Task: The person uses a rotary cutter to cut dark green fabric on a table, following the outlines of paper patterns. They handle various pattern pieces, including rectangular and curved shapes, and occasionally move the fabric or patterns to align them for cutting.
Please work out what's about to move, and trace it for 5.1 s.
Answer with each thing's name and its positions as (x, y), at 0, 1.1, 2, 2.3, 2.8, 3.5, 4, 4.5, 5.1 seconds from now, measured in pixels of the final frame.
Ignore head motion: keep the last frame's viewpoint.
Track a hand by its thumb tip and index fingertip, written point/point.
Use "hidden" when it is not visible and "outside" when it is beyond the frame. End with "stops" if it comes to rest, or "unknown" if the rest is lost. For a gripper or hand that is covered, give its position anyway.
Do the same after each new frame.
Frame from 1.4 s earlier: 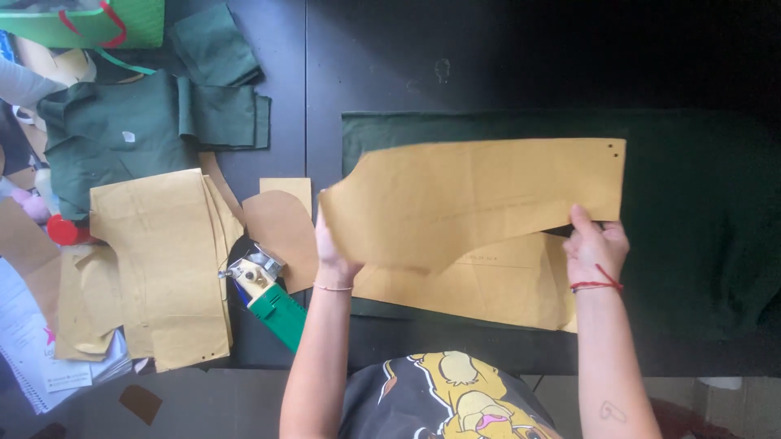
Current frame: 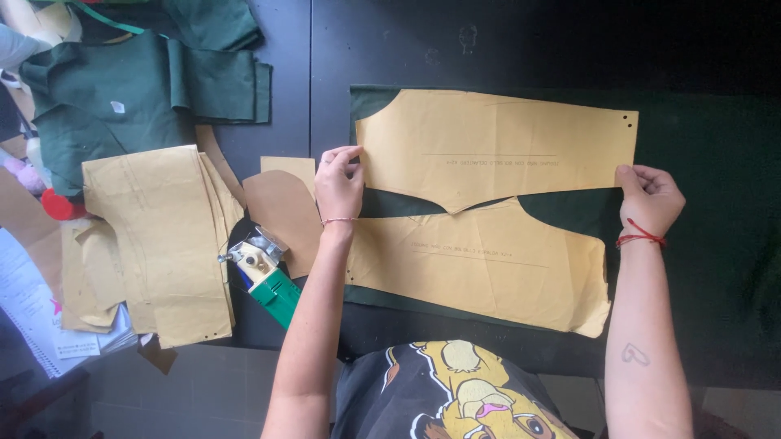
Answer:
small lime-green tailor's chalk: hidden hidden hidden (659, 291) (653, 309) (643, 334) hidden hidden (606, 226)
left hand: (355, 166)/(362, 150) (359, 169)/(359, 165) (581, 298)/(606, 273) (590, 311)/(611, 275) (589, 323)/(606, 279) (578, 302)/(593, 273) (528, 263)/(522, 232) (532, 282)/(520, 239) (413, 271)/(417, 253)
right hand: (622, 167)/(631, 166) (622, 165)/(636, 169) (645, 309)/(655, 299) (646, 291)/(655, 281) (627, 253)/(633, 253) (636, 335)/(642, 331) (521, 202)/(525, 195) (563, 232)/(566, 225) (599, 231)/(597, 227)

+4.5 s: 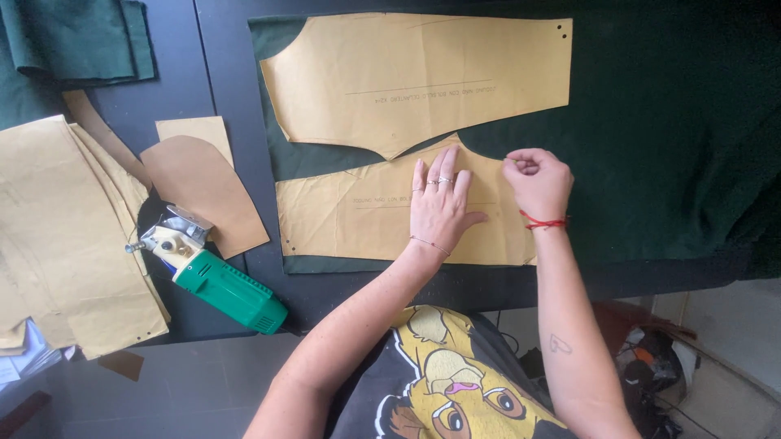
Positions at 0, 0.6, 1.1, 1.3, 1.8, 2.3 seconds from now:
left hand: (483, 223)/(465, 179) (356, 230)/(355, 210) (349, 240)/(317, 208) (353, 244)/(318, 202) (353, 242)/(320, 202) (311, 232)/(307, 214)
right hand: (509, 165)/(511, 157) (542, 155)/(539, 151) (277, 181)/(276, 176) (318, 176)/(316, 172) (423, 151)/(424, 143) (352, 237)/(348, 229)

